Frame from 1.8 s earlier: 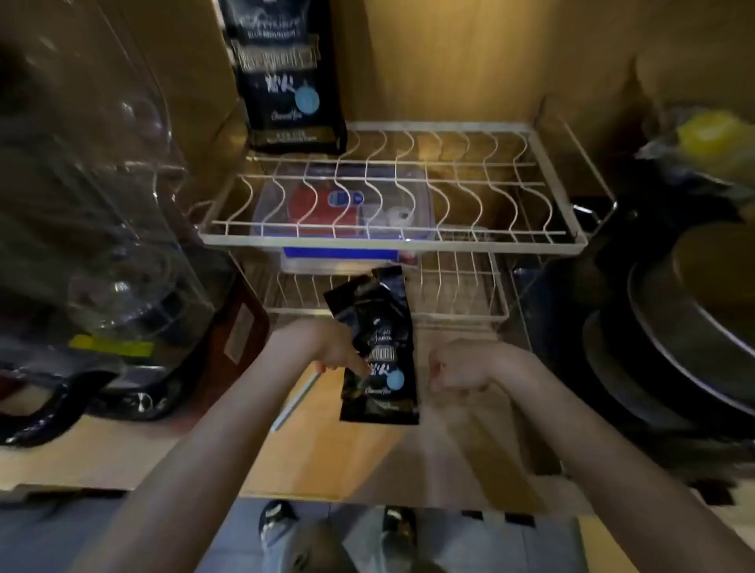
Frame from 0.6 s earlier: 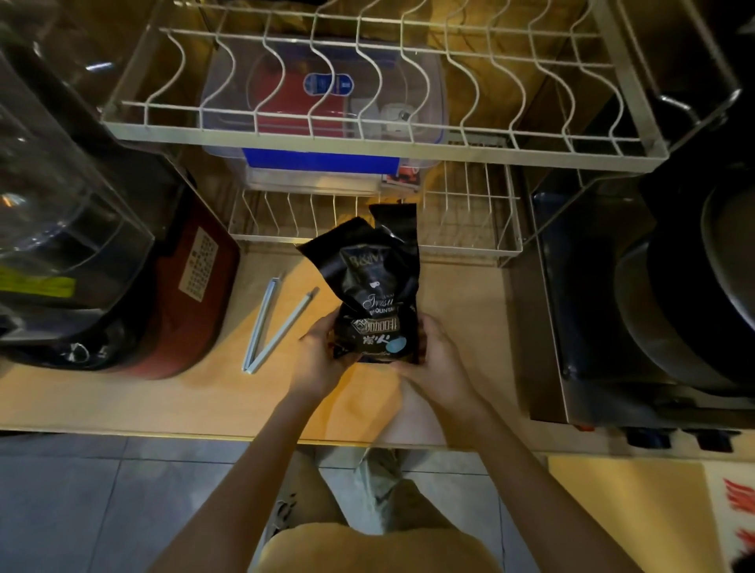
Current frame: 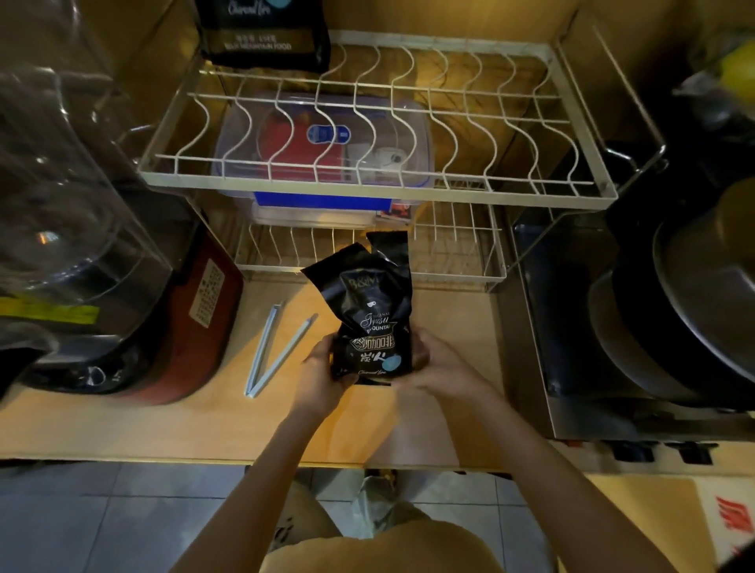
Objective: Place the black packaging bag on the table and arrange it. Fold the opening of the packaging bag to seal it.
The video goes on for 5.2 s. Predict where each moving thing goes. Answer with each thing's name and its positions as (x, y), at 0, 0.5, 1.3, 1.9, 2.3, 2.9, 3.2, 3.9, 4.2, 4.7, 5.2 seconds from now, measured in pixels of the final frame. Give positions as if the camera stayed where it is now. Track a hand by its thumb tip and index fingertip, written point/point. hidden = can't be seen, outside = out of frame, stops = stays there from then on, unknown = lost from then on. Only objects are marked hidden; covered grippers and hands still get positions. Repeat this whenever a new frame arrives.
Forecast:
black coffee bag: (370, 317) (388, 331) (374, 357) (370, 348) (375, 348) (390, 343) (373, 316) (382, 302) (379, 302) (382, 308) (383, 310)
left hand: (356, 378)/(341, 338) (415, 296)/(406, 227) (385, 306)/(392, 300) (373, 284)/(375, 277) (377, 282)/(374, 272) (432, 277)/(431, 242) (327, 350)/(323, 342) (351, 352)/(334, 356) (345, 351)/(332, 357) (341, 359)/(332, 361) (350, 352)/(324, 363)
right hand: (394, 393)/(397, 334) (386, 390)/(392, 345) (411, 361)/(405, 360) (412, 379)/(409, 367) (408, 382)/(411, 385) (387, 383)/(392, 317) (391, 367)/(393, 318) (400, 318)/(417, 325) (319, 321)/(308, 313) (334, 337)/(333, 329) (330, 337)/(329, 330)

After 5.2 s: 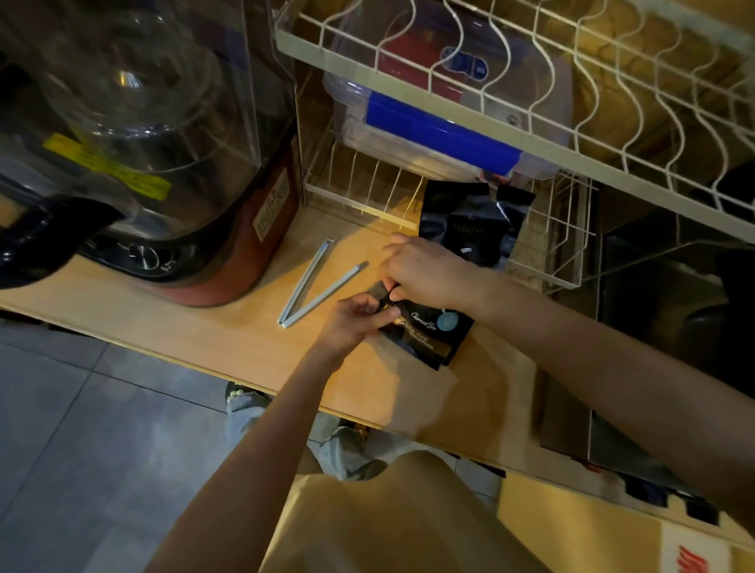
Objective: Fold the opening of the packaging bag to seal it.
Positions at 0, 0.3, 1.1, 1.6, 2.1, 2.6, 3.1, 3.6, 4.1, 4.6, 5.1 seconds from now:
black coffee bag: (451, 281) (454, 279) (453, 292) (472, 303) (467, 294) (493, 288) (480, 308) (509, 336) (479, 331) (468, 331) (487, 316)
left hand: (400, 313)/(373, 317) (391, 317)/(382, 315) (411, 307)/(404, 311) (405, 313)/(399, 321) (402, 336)/(388, 338) (459, 320)/(444, 315) (447, 318)/(442, 317) (481, 334)/(469, 338) (448, 309)/(450, 281) (448, 305)/(451, 287) (473, 343)/(453, 278)
right hand: (387, 293)/(386, 285) (410, 337)/(400, 275) (420, 283)/(408, 275) (459, 261)/(458, 267) (464, 266)/(467, 279) (461, 290)/(465, 301) (499, 276)/(507, 284) (506, 281)/(494, 267) (493, 285)/(483, 268) (477, 281)/(481, 270) (479, 270)/(478, 266)

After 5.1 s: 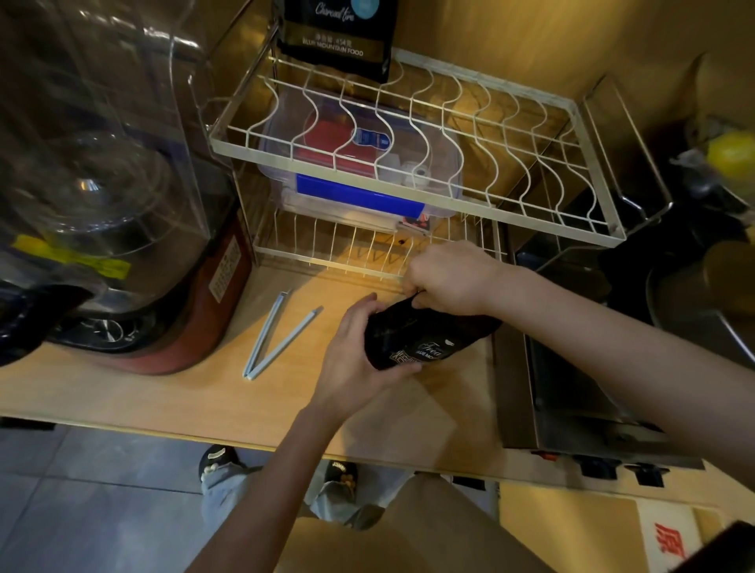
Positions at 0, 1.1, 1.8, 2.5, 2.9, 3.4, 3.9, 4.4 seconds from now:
black coffee bag: (422, 333) (408, 339) (413, 330) (413, 330) (415, 329) (414, 319) (411, 323) (408, 339)
left hand: (416, 358)/(390, 306) (378, 339)/(382, 329) (357, 342)/(368, 335) (364, 323)/(380, 314) (407, 309)/(410, 305) (392, 276)/(403, 274) (391, 287)/(396, 278) (388, 307)/(396, 300)
right hand: (407, 296)/(406, 293) (435, 310)/(423, 288) (442, 293)/(439, 288) (438, 342)/(437, 308) (435, 331)/(433, 312) (449, 305)/(438, 296) (450, 309)/(443, 290) (443, 317)/(439, 302)

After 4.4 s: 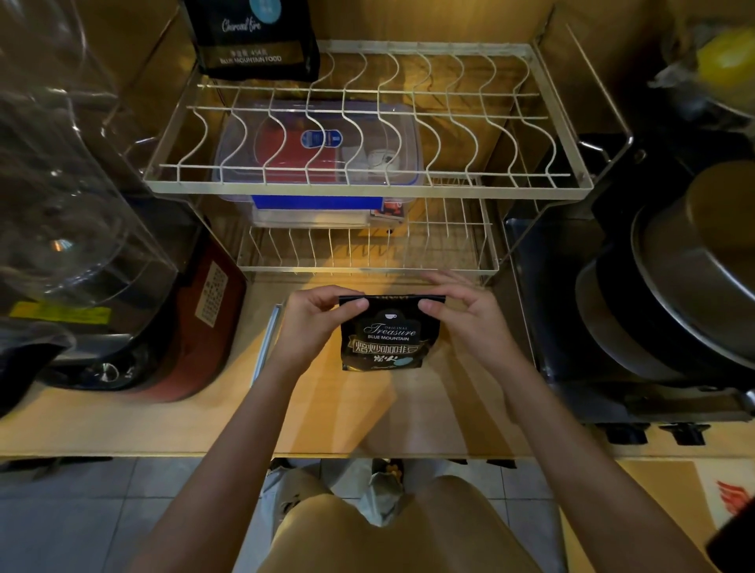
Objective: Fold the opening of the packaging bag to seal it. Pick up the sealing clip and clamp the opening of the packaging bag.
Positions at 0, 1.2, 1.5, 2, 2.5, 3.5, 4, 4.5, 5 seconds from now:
black coffee bag: (387, 333) (369, 334) (369, 335) (370, 336) (369, 340) (367, 340) (367, 338) (366, 340) (367, 347)
light blue sealing clip: (267, 343) (282, 342) (266, 305) (249, 288) (348, 320) (347, 330) (295, 294) (308, 292) (364, 325)
left hand: (362, 304)/(367, 297) (265, 360)/(267, 350) (239, 323)/(248, 318) (206, 316)/(213, 306) (315, 295)/(326, 286) (312, 300)/(315, 298) (261, 298)/(256, 275) (272, 309)/(267, 283) (329, 322)/(330, 305)
right hand: (420, 305)/(415, 289) (399, 296)/(393, 286) (401, 297)/(394, 288) (404, 300)/(398, 289) (400, 304)/(393, 295) (397, 300)/(387, 289) (397, 302)/(386, 288) (396, 304)/(386, 298) (394, 305)/(392, 298)

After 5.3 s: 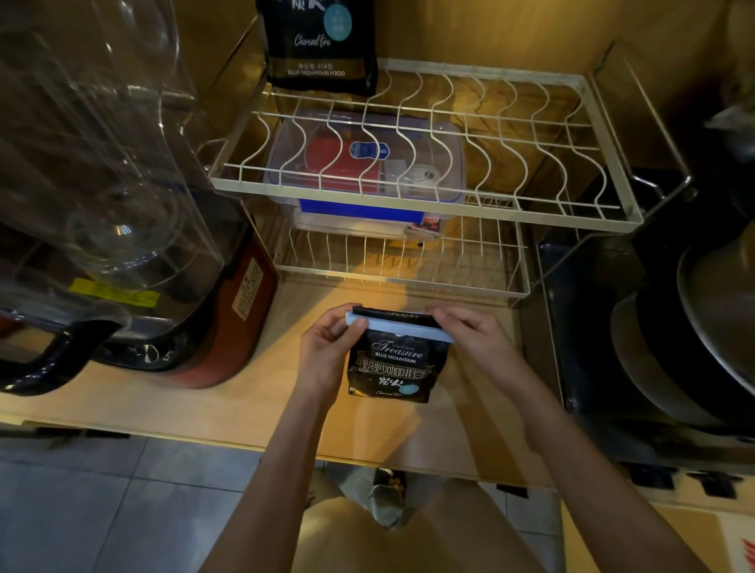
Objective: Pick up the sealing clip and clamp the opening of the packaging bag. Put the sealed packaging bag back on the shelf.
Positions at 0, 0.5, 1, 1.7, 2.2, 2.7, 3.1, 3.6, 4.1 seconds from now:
black coffee bag: (395, 358) (399, 363) (411, 368) (412, 372) (410, 373) (397, 362) (425, 310) (511, 58) outside
light blue sealing clip: (399, 327) (409, 325) (431, 326) (424, 329) (421, 334) (407, 325) (445, 249) outside outside
left hand: (367, 325)/(368, 313) (367, 337)/(369, 312) (436, 329)/(443, 311) (430, 333)/(440, 319) (433, 346)/(448, 318) (374, 405)/(368, 355) (393, 369)/(394, 317) (420, 185)/(439, 97) outside
right hand: (430, 319)/(422, 312) (430, 344)/(440, 317) (435, 345)/(446, 320) (458, 338)/(459, 335) (417, 414)/(424, 361) (420, 410)/(421, 366) (454, 367)/(452, 320) (549, 182)/(542, 97) outside

